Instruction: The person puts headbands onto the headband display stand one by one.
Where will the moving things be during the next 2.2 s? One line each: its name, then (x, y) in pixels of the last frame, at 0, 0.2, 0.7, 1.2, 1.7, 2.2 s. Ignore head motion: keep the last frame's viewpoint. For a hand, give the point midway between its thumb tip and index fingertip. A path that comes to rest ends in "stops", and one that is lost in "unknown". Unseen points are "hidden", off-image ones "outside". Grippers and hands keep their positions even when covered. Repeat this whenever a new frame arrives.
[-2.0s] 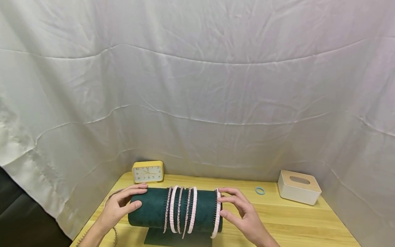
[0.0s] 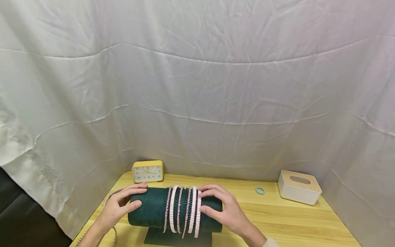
right hand: (201, 201) (201, 201) (201, 201) (205, 200) (209, 203) (212, 203)

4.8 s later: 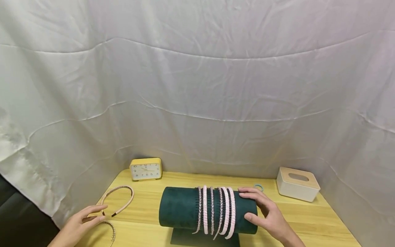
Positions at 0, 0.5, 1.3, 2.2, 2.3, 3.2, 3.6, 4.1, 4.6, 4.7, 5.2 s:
thin braided pink toothed headband: (107, 222) (107, 222) (103, 224) (102, 222) (102, 222) (104, 220) (106, 215) (107, 214) (106, 209) (107, 207) (112, 201)
left hand: (107, 211) (97, 222) (96, 226) (92, 227) (92, 226) (93, 225) (91, 221) (91, 220) (89, 220) (91, 216) (101, 211)

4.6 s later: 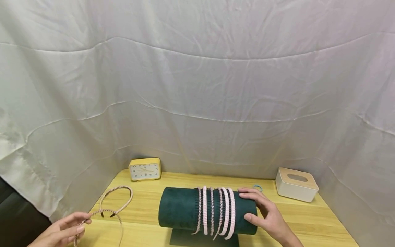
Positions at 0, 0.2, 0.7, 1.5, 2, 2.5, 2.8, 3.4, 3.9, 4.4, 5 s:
thin braided pink toothed headband: (106, 210) (106, 208) (112, 201) (126, 186) (143, 187) (152, 194) (155, 196) (160, 197) (163, 198) (164, 200) (165, 202)
left hand: (87, 221) (89, 217) (100, 211) (123, 197) (142, 198) (153, 197) (159, 198) (165, 195) (167, 197) stops

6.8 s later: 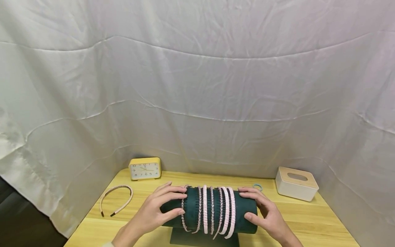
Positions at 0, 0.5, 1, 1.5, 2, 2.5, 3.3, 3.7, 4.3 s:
left hand: (186, 204) (189, 204) (189, 203) (181, 198) (153, 188) (122, 186) (108, 197) (108, 200) (109, 204)

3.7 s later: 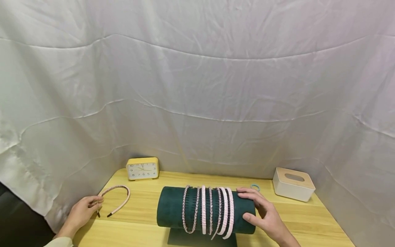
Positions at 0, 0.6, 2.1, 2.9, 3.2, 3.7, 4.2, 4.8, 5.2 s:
pale pink headband with black teeth: (118, 187) (120, 190) (123, 197) (123, 197) (123, 197) (122, 198) (121, 199) (117, 204) (117, 203)
left hand: (104, 200) (105, 205) (112, 203) (113, 205) (113, 205) (111, 206) (108, 204) (106, 209) (106, 210)

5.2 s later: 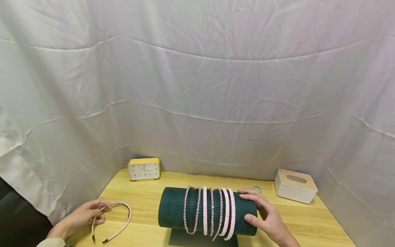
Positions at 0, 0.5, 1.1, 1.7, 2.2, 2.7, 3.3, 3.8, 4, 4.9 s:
pale pink headband with black teeth: (118, 203) (120, 202) (121, 202) (120, 199) (122, 192) (126, 185) (133, 179) (145, 180) (150, 183) (160, 193)
left hand: (107, 210) (110, 210) (108, 209) (110, 203) (112, 200) (117, 197) (126, 198) (138, 201) (144, 203) (161, 206)

